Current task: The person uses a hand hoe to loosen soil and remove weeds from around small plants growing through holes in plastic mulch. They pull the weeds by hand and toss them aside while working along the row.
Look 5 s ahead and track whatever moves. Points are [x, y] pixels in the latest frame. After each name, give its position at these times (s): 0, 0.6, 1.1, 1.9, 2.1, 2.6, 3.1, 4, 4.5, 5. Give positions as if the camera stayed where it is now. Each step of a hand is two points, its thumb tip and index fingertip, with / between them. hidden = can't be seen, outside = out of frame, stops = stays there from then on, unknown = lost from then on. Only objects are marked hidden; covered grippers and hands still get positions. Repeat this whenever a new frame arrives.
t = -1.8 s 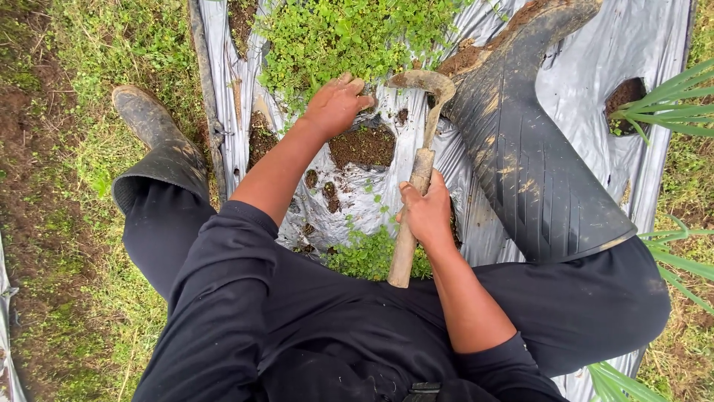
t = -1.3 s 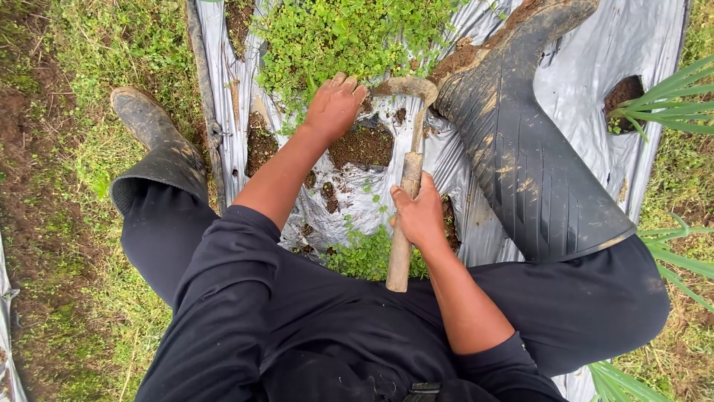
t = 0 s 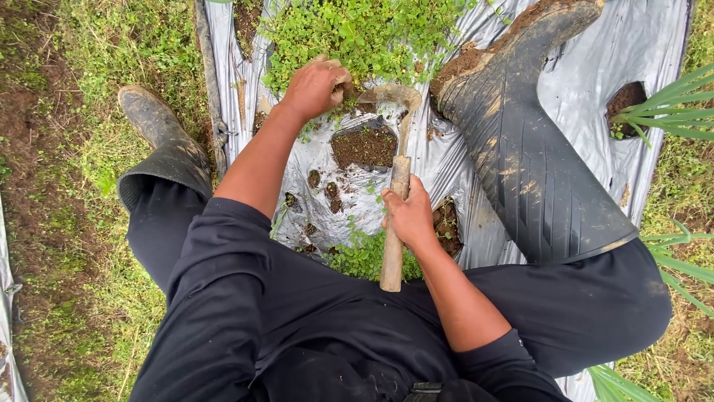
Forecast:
curved hand hoe (sickle) with wooden handle: [402, 164] [414, 159] [421, 157] [412, 162] [411, 160] [405, 161] [409, 159] [409, 157] [405, 154] [391, 157]
left hand: [334, 88]/[343, 90] [352, 102]/[354, 93] [356, 113]/[361, 97] [355, 104]/[354, 97] [357, 101]/[354, 97] [356, 89]/[347, 92] [345, 81]/[345, 71] [358, 109]/[356, 85] [348, 90]/[341, 88] [348, 84]/[345, 84]
right hand: [386, 194]/[391, 181] [395, 186]/[405, 174] [402, 184]/[412, 170] [394, 189]/[408, 173] [393, 187]/[400, 179] [388, 190]/[396, 177] [390, 185]/[402, 170] [390, 184]/[400, 171] [385, 181]/[412, 161] [376, 184]/[383, 170]

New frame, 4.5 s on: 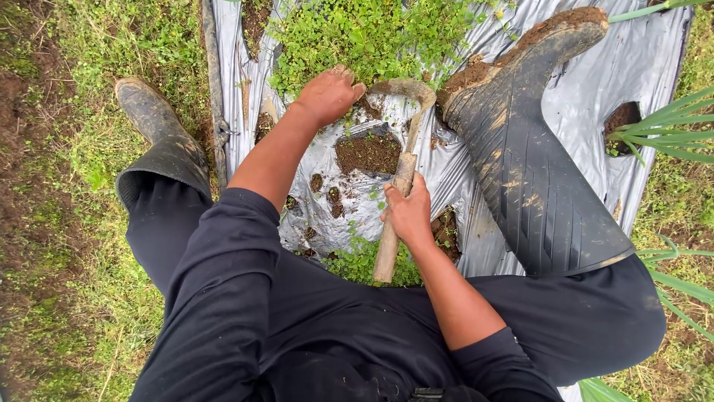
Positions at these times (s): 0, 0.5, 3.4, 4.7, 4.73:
curved hand hoe (sickle) with wooden handle: [407, 161] [394, 163] [271, 218] [538, 158] [546, 156]
left hand: [354, 95]/[347, 93] [354, 89]/[350, 88] outside [104, 103]/[87, 84] [106, 97]/[94, 84]
right hand: [387, 186]/[413, 168] [378, 189]/[384, 175] [275, 261]/[275, 226] [494, 196]/[513, 165] [500, 196]/[520, 164]

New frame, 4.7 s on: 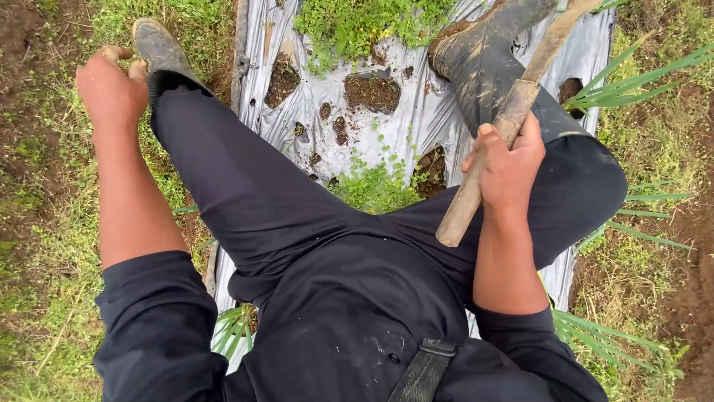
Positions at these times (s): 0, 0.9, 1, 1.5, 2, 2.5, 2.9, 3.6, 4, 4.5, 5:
curved hand hoe (sickle) with wooden handle: [522, 94] [539, 66] [541, 62] [532, 51] [525, 55] [512, 56] [510, 58] [511, 56] [510, 54] [499, 56] [495, 52]
left hand: [136, 69]/[126, 56] [372, 66]/[376, 53] [381, 65]/[386, 53] [462, 29]/[477, 16] [460, 4]/outside [430, 35]/[453, 7] [452, 10]/[449, 14] [458, 21]/[437, 25] [442, 8]/[440, 3] [431, 17]/[429, 10] [428, 18]/[427, 19]
right hand: [487, 132]/[502, 106] [515, 92]/[521, 86] [517, 88]/[523, 83] [511, 77]/[515, 68] [504, 80]/[511, 69] [493, 81]/[507, 67] [491, 82]/[508, 68] [491, 81]/[502, 65] [489, 79]/[502, 63] [482, 83]/[492, 73] [477, 75]/[497, 70]

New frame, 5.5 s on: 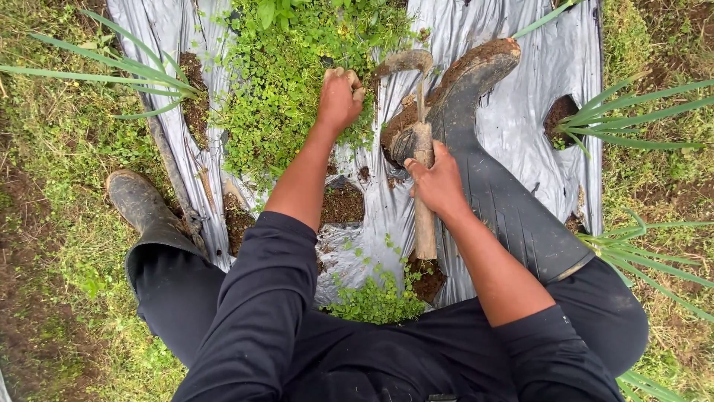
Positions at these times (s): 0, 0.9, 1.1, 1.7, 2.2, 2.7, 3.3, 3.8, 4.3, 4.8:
curved hand hoe (sickle) with wooden handle: [423, 134] [426, 114] [425, 114] [426, 113] [424, 113] [423, 114] [422, 115] [425, 112] stops
left hand: [356, 89]/[355, 94] [364, 95]/[366, 86] [360, 96]/[363, 94] [356, 99]/[363, 95] [373, 71]/[360, 68] [361, 73]/[364, 75] [363, 76]/[363, 73] [364, 84]/[363, 77] [366, 68]/[352, 50] [365, 60]/[361, 62]
right hand: [410, 164]/[419, 146] [417, 150]/[434, 123] stops

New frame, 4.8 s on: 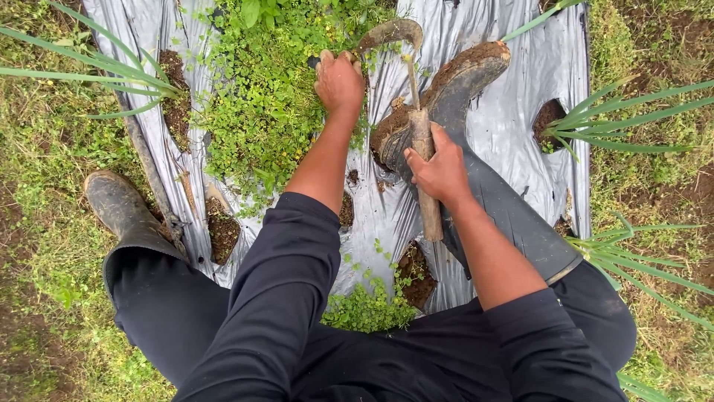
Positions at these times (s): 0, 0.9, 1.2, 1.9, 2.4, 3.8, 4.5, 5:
left hand: [354, 65]/[350, 66] [343, 82]/[351, 81] [367, 80]/[352, 69] [366, 74]/[356, 58] [374, 72]/[357, 54] [353, 79]/[348, 79] [348, 83]/[346, 80] [347, 85]/[347, 78]
right hand: [410, 155]/[425, 128] [410, 155]/[426, 128] [408, 156]/[421, 130] [410, 153]/[423, 127] [410, 152]/[423, 127] [410, 155]/[431, 127] [412, 155]/[415, 146] [410, 151]/[423, 132]

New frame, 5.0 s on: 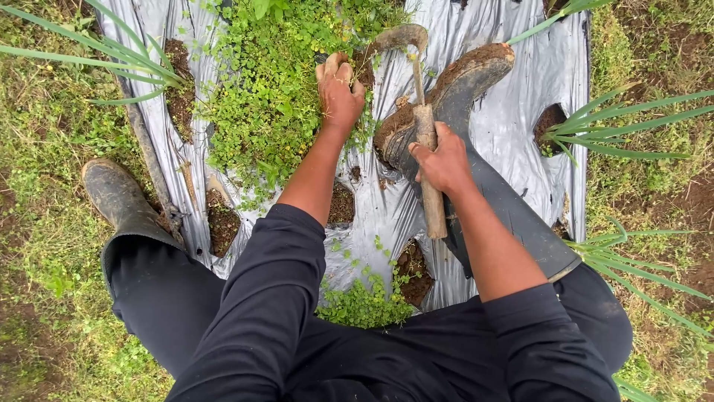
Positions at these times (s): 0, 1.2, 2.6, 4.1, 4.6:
curved hand hoe (sickle) with wooden handle: [423, 115] [425, 114] [428, 127] [426, 135] [425, 140]
left hand: [352, 83]/[352, 76] [351, 91]/[354, 74] [334, 100]/[349, 85] [354, 90]/[356, 84] [358, 90]/[356, 87]
right hand: [414, 148]/[426, 131] [415, 147]/[434, 126] [417, 159]/[421, 149] [416, 167]/[432, 147] [415, 171]/[420, 162]

